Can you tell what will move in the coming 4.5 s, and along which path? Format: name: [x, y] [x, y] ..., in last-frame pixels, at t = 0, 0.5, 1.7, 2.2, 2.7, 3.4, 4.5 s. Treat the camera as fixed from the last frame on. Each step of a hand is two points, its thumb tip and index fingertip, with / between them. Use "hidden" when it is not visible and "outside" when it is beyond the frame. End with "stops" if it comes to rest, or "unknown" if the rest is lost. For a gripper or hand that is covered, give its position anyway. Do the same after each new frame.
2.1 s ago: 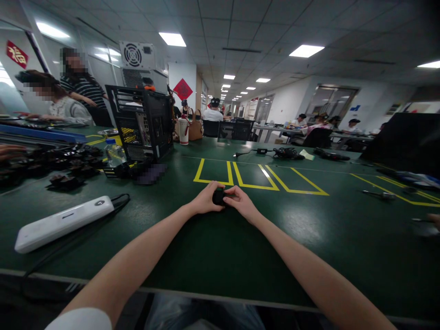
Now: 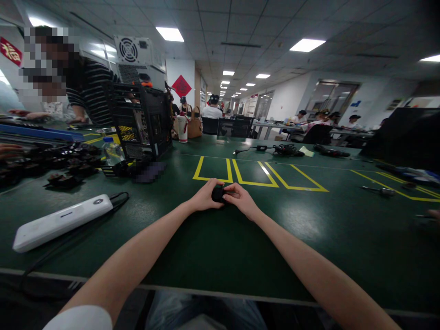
round black plastic housing: [218, 193] [218, 193] [217, 193] [217, 192] [217, 192] [215, 191] [177, 282]
small black plastic cap: hidden hidden hidden hidden hidden [231, 197] [201, 283]
left hand: [222, 204]/[225, 186] [222, 205]/[224, 186] [223, 204]/[224, 186] [222, 204]/[224, 186] [222, 204]/[224, 186] [222, 202]/[220, 185] [183, 308]/[203, 269]
right hand: [225, 197]/[225, 190] [225, 197]/[226, 190] [225, 198]/[224, 188] [225, 198]/[224, 188] [225, 198]/[225, 190] [227, 202]/[228, 191] [178, 304]/[194, 244]

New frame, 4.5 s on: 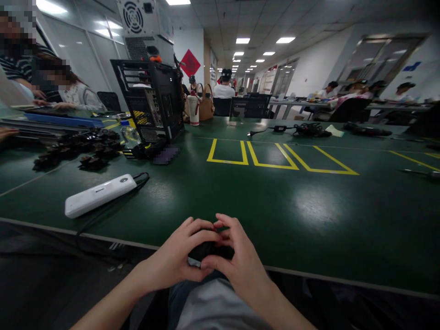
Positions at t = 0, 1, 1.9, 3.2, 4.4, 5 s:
round black plastic housing: [201, 249] [95, 222] [225, 170] [238, 175] stops
small black plastic cap: [223, 251] [353, 245] hidden hidden hidden hidden
left hand: [208, 270]/[225, 240] [109, 223]/[115, 209] [228, 178]/[230, 167] [244, 186]/[245, 166] stops
right hand: [204, 266]/[215, 218] [335, 234]/[335, 226] [253, 188]/[249, 184] [244, 176]/[243, 171] stops

